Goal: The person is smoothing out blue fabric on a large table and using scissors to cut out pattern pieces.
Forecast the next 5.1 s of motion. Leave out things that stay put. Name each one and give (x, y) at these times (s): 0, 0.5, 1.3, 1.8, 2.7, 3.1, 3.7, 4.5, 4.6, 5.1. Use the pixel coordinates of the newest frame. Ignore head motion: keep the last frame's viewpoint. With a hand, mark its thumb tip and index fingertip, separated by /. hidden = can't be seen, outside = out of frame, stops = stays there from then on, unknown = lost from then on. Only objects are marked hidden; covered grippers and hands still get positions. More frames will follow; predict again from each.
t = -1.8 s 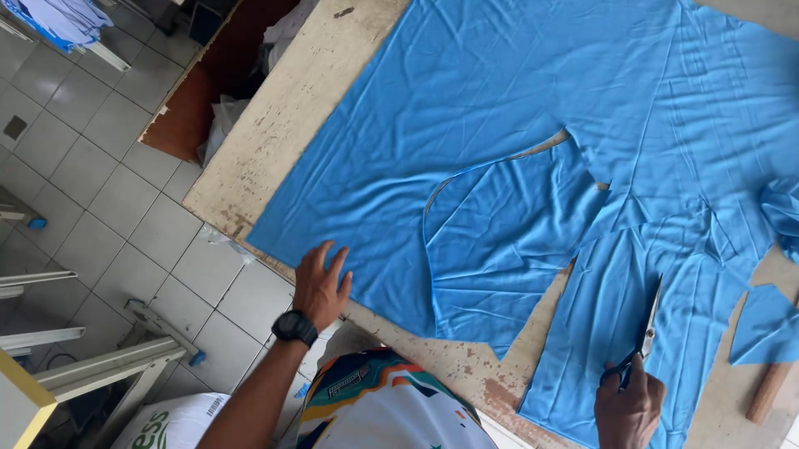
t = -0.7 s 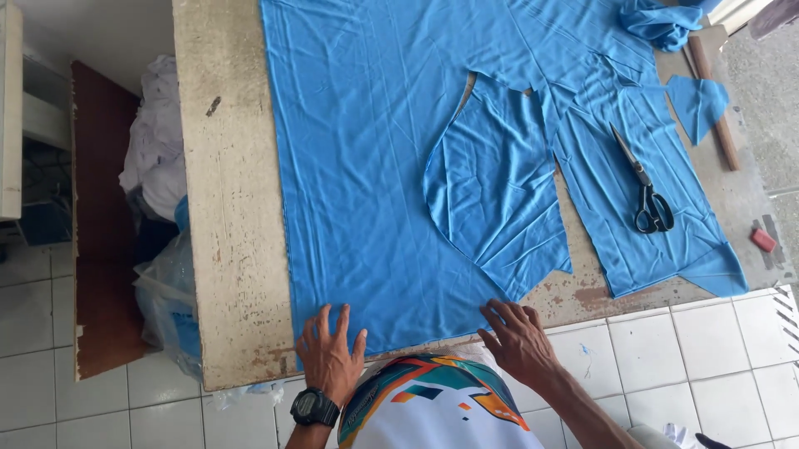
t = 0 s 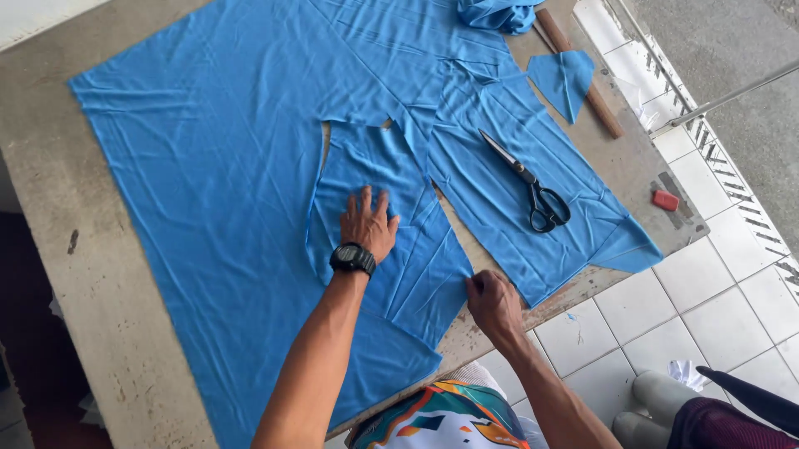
blue fabric sleeve template piece: (387, 243) (404, 251) (410, 247) (420, 227) (231, 341) (247, 316) (285, 301) (274, 298) stops
left hand: (396, 221)/(384, 196) (396, 175)/(401, 160) (398, 166)/(405, 156) (388, 141)/(390, 132) (42, 334)/(19, 330) (186, 209)/(182, 206) (266, 196)/(263, 184) (196, 353)/(191, 358) (215, 347)/(208, 354) (225, 343)/(221, 350)
right hand: (468, 283)/(475, 288) (476, 284)/(477, 284) (485, 286)/(488, 286) (507, 261)/(506, 257) (356, 389)/(356, 377) (317, 377)/(324, 373) (338, 347)/(348, 347) (337, 349)/(360, 340) (338, 348)/(359, 338) (339, 356)/(357, 342)

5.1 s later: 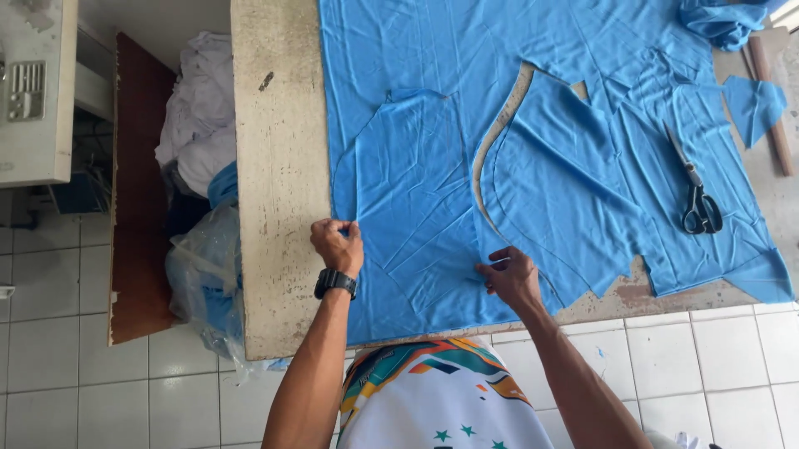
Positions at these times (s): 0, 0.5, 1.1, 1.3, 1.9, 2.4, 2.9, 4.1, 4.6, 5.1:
left hand: (354, 226)/(351, 230) (347, 254)/(335, 254) (415, 311)/(412, 304) (419, 310)/(417, 311) (422, 325)/(418, 332) (409, 328)/(414, 322) (419, 258)/(418, 253) (398, 86)/(395, 82) (306, 133)/(308, 112) (366, 324)/(355, 305)
right hand: (477, 268)/(493, 263) (476, 269)/(493, 266) (476, 270)/(491, 263) (478, 274)/(492, 266) (483, 288)/(491, 275) (481, 284)/(494, 274) (481, 282)/(487, 271) (478, 275)/(477, 269) (489, 289)/(490, 272) (499, 290)/(504, 278)

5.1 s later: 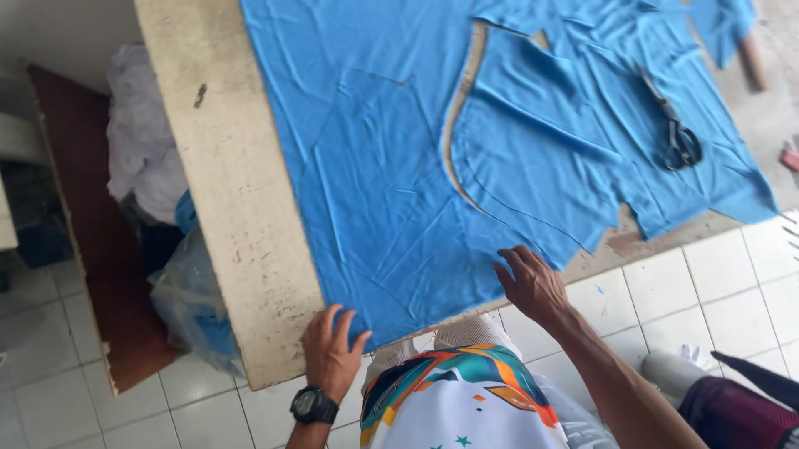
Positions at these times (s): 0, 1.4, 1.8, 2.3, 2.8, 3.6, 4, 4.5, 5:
black-handled tailor's scissors: (672, 122) (685, 112) outside (638, 292) (550, 368) (514, 352) (506, 340) (507, 359) (502, 334)
blue cut fabric sleeve piece: (537, 143) (554, 137) (664, 67) (622, 96) stops
left hand: (367, 330)/(352, 314) (590, 96)/(580, 89) (686, 144)/(676, 118) (480, 299)/(480, 293) (471, 303)/(476, 292) (466, 309)/(476, 295) (474, 316)/(480, 299) (549, 332)/(558, 280) (554, 305)/(556, 257)
right hand: (494, 269)/(497, 256) (678, 150)/(682, 130) (785, 188)/(785, 164) (643, 317)/(638, 292) (548, 405)/(554, 392) (498, 372)/(506, 368) (491, 366)/(504, 362) (487, 370)/(504, 367) (482, 339)/(495, 337)

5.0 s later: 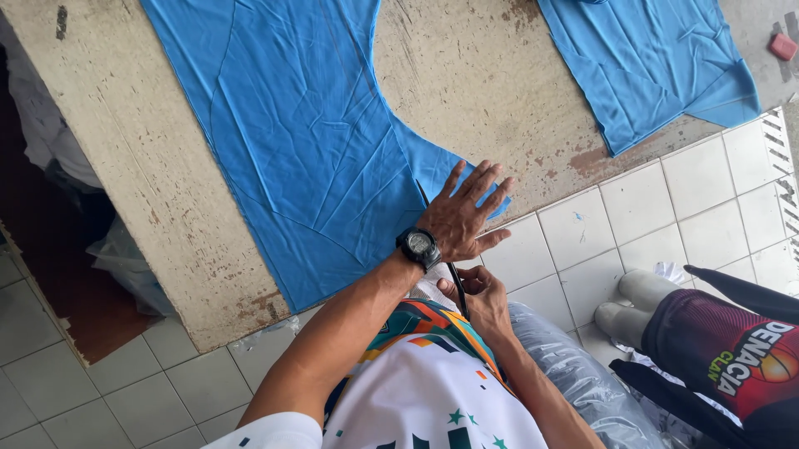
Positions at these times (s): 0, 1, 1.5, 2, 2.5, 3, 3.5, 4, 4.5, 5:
black-handled tailor's scissors: (452, 272) (443, 254) (439, 234) (432, 216) (425, 198) (418, 187) (410, 178) (399, 166) (400, 153) (397, 140)
left hand: (513, 234)/(515, 182) (503, 210)/(499, 151) (496, 189)/(489, 129) (490, 167)/(483, 105) (481, 152)/(474, 87) (472, 135)/(467, 71) (465, 124)/(461, 60) (461, 110)/(460, 42) (455, 96)/(450, 31) (450, 87)/(444, 18)
right hand: (436, 278)/(454, 274) (429, 265)/(448, 263) (425, 249)/(445, 249) (419, 232)/(442, 232) (412, 219)/(435, 219) (400, 199)/(427, 202) (390, 187)/(420, 189) (377, 169)/(409, 176) (378, 167)/(408, 173) (372, 151)/(405, 159)

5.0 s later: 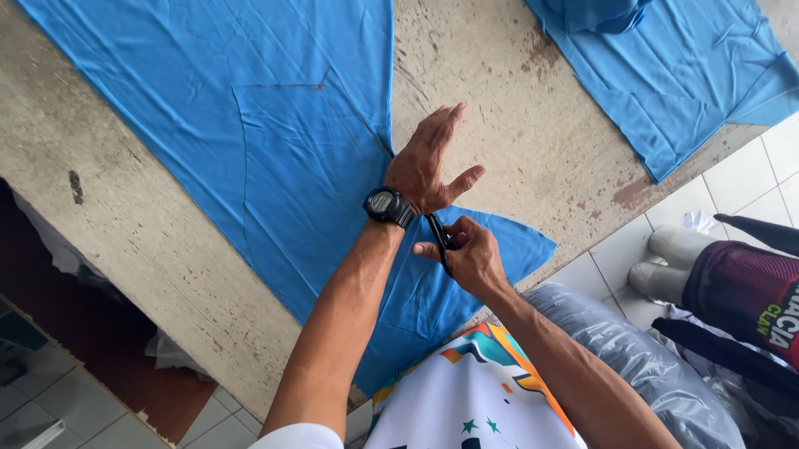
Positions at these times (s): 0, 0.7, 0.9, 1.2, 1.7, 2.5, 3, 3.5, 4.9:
black-handled tailor's scissors: (433, 224) (424, 209) (420, 204) (416, 199) (399, 178) (381, 143) (397, 140) (598, 315) (586, 188)
small pointed blue fabric scrap: (514, 247) (514, 247) (514, 247) (514, 247) (514, 247) (514, 247) (514, 247) (509, 227) (524, 183)
left hand: (483, 172)/(466, 107) (476, 152)/(455, 86) (473, 142)/(457, 75) (462, 132)/(439, 64) (449, 106)/(425, 36) (423, 61)/outside outside (493, 185)/(488, 185) (495, 287)/(477, 293)
right hand: (414, 246)/(443, 237) (410, 234)/(437, 225) (401, 219)/(431, 211) (401, 218)/(429, 211) (385, 199)/(416, 194) (367, 163)/(396, 162) (398, 171)/(415, 173) (599, 356)/(604, 353) (646, 202)/(624, 171)

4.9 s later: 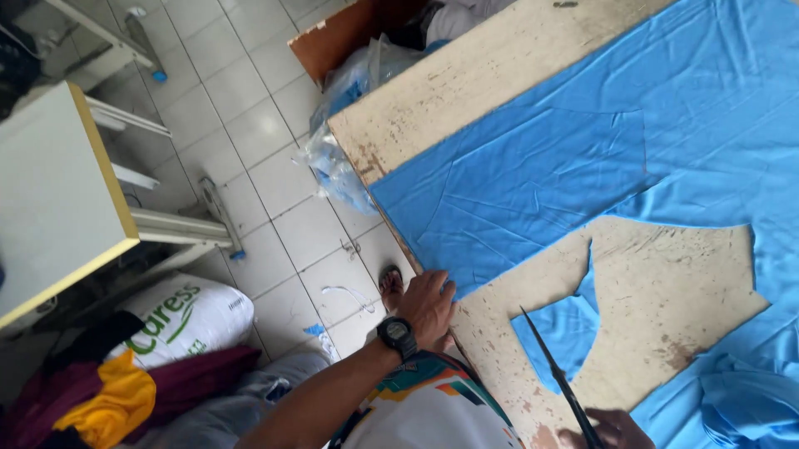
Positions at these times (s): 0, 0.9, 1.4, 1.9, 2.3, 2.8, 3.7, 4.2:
black-handled tailor's scissors: (562, 382) (503, 341) (484, 323) (486, 326) (509, 314) (495, 293) (511, 289) (504, 284)
left hand: (457, 302)/(453, 286) (453, 302)/(458, 285) (448, 306)/(456, 294) (447, 306)/(456, 295) (456, 313)/(462, 290) (460, 324)/(461, 296) (459, 316)/(464, 290) (461, 317)/(465, 292)
right hand: (557, 435)/(580, 416) (499, 368)/(507, 365) (478, 344)/(485, 351) (479, 349)/(492, 357) (517, 344)/(527, 349) (456, 253)/(475, 270) (525, 310)/(532, 305) (519, 309)/(528, 300)

